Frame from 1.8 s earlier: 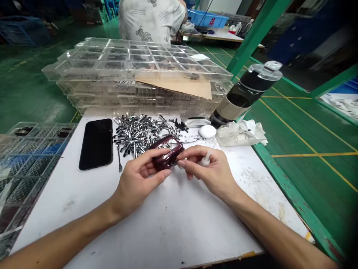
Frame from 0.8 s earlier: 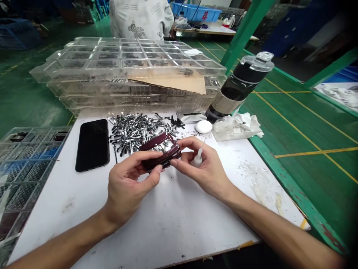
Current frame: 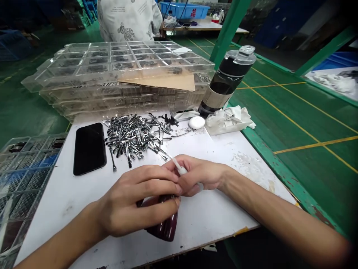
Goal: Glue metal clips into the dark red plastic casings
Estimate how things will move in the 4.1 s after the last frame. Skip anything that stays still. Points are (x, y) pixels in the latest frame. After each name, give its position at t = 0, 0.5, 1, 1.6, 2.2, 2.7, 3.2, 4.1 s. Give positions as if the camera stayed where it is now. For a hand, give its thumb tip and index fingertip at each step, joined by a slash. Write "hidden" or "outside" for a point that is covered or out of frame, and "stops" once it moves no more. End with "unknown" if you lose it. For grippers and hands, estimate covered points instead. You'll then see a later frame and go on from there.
dark red plastic casing: (163, 217) (155, 172) stops
small white glue bottle: (183, 173) (191, 144) (191, 134) (185, 138) (185, 137) (189, 135) (185, 139) (187, 140)
left hand: (168, 194)/(184, 205) (164, 165)/(160, 168) (162, 165)/(159, 168) (163, 166)/(160, 167) (161, 165)/(158, 166) (164, 165)/(160, 166) (161, 165)/(159, 167) (161, 165)/(159, 169)
right hand: (175, 192)/(172, 183) (179, 148)/(176, 119) (182, 139)/(188, 129) (182, 137)/(184, 138) (182, 137)/(184, 138) (186, 135)/(187, 136) (183, 140)/(184, 139) (185, 139)/(186, 140)

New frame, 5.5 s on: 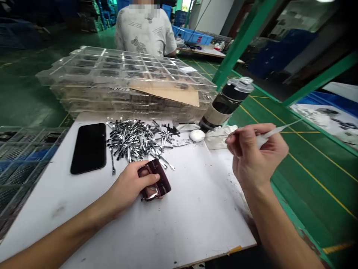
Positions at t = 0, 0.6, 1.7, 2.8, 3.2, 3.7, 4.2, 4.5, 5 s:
dark red plastic casing: (155, 180) (155, 180) (155, 180) (154, 180) (154, 180) (157, 184) (155, 179) (153, 173) (152, 160)
small white glue bottle: (258, 141) (197, 161) (201, 164) (199, 165) (225, 151) (276, 132) (199, 159) (182, 173) (176, 181)
thin metal needle: (217, 135) (168, 167) (170, 170) (171, 175) (189, 160) (243, 132) hidden hidden hidden
left hand: (163, 174)/(158, 178) (162, 175)/(160, 175) (162, 175)/(158, 177) (164, 174)/(159, 176) (163, 174)/(159, 177) (169, 180)/(162, 184) (163, 170)/(162, 174) (162, 168)/(160, 168) (148, 154)/(155, 149)
right hand: (241, 129)/(239, 134) (179, 161)/(180, 166) (178, 166)/(182, 171) (178, 167)/(181, 172) (210, 146)/(209, 151) (259, 119)/(257, 128) (185, 160)/(188, 156) (168, 177)/(171, 178) (174, 167)/(169, 168)

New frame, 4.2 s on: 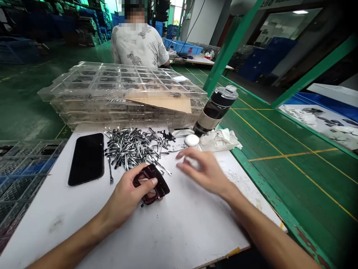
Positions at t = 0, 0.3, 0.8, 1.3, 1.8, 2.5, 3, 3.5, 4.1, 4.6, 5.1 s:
dark red plastic casing: (152, 185) (150, 179) (148, 166) (136, 153) (152, 159) (151, 158) (153, 160) (154, 163) (158, 162) (161, 165) (161, 167)
small white glue bottle: (193, 164) (178, 178) (172, 186) (181, 172) (190, 157) (196, 158) (182, 166) (182, 170) (188, 162) stops
silver metal clip: hidden hidden hidden (159, 163) (169, 162) (170, 154) (172, 158) (164, 162) (164, 163) (165, 164) (164, 166)
left hand: (159, 176)/(158, 180) (158, 174)/(156, 174) (144, 161)/(151, 156) (136, 151)/(133, 147) (151, 166)/(154, 155) (152, 169)/(154, 156) (159, 176)/(157, 157) (159, 182)/(159, 160) (157, 177)/(160, 161) stops
right hand: (180, 165)/(182, 161) (164, 182)/(167, 183) (170, 172)/(164, 174) (163, 164)/(165, 166) (171, 163)/(177, 163) (174, 156)/(175, 156) (166, 164)/(167, 165) (165, 162)/(167, 165) (171, 154)/(170, 154) (174, 156)/(175, 161) (175, 159)/(178, 165)

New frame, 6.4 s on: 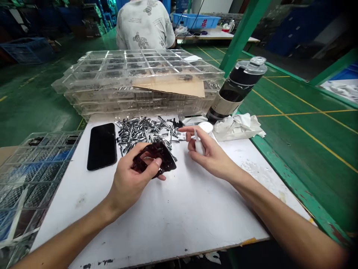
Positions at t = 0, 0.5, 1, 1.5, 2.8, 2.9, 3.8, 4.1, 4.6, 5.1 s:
dark red plastic casing: (155, 159) (162, 167) (164, 175) stops
small white glue bottle: (199, 146) (202, 131) (200, 145) (200, 140) (196, 143) (197, 142) (197, 150) (193, 157) (204, 146) (293, 116)
left hand: (161, 161)/(161, 154) (169, 164)/(165, 159) (171, 169)/(168, 166) stops
right hand: (190, 152)/(178, 133) (206, 144)/(195, 121) (192, 149)/(191, 138) (196, 142)/(198, 138) (192, 145)/(193, 142) (192, 145)/(194, 142) (197, 151)/(194, 147) (192, 160)/(189, 155) (206, 146)/(203, 142) (272, 104)/(264, 110)

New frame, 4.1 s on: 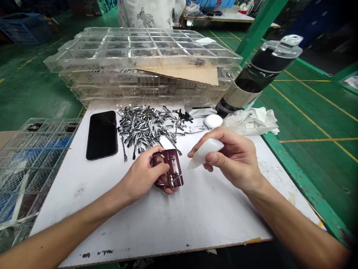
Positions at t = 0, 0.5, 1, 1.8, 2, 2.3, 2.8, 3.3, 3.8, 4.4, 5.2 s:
small white glue bottle: (206, 152) (220, 140) (330, 109) (276, 129) (220, 145) (217, 145) (214, 157) (211, 160) (216, 156) (327, 109) (203, 155)
thin metal needle: hidden hidden hidden (217, 131) (185, 151) (184, 148) (186, 171) (184, 174) (187, 170) (272, 112) hidden
left hand: (175, 164)/(172, 159) (176, 164)/(171, 161) (177, 162)/(172, 160) (174, 164)/(172, 163) (174, 165)/(173, 161) (174, 165)/(172, 161) (175, 165)/(172, 161) (176, 165)/(172, 162) (176, 165)/(172, 161) (186, 168)/(176, 161) (175, 157)/(174, 149)
right hand: (205, 155)/(200, 149) (223, 141)/(219, 136) (305, 94)/(291, 101) (257, 110)/(249, 120) (193, 143)/(194, 149) (193, 139)/(193, 146) (190, 161)/(193, 167) (188, 166)/(191, 172) (189, 160)/(193, 167) (302, 92)/(292, 107) (178, 161)/(184, 164)

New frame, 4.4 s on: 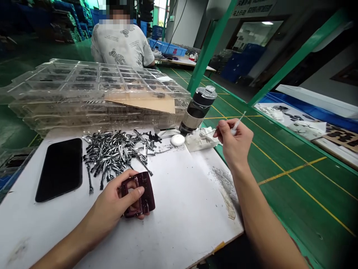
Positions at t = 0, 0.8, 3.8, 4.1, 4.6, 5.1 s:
dark red plastic casing: (138, 195) (135, 186) hidden hidden hidden hidden
dark red plastic casing: hidden hidden outside (22, 137) (131, 160) (136, 166)
small white glue bottle: (233, 131) (165, 174) (268, 173) (245, 169) (208, 163) (173, 157)
small black clip: hidden hidden hidden hidden (154, 138) (151, 159)
left hand: (151, 189)/(144, 183) (140, 180)/(141, 172) outside (35, 158)/(21, 143) (135, 164)/(132, 154) (137, 174)/(136, 161)
right hand: (219, 120)/(219, 129) (144, 183)/(151, 185) (231, 169)/(224, 165) (163, 147)/(164, 148) (160, 143)/(160, 144) (152, 160)/(149, 157)

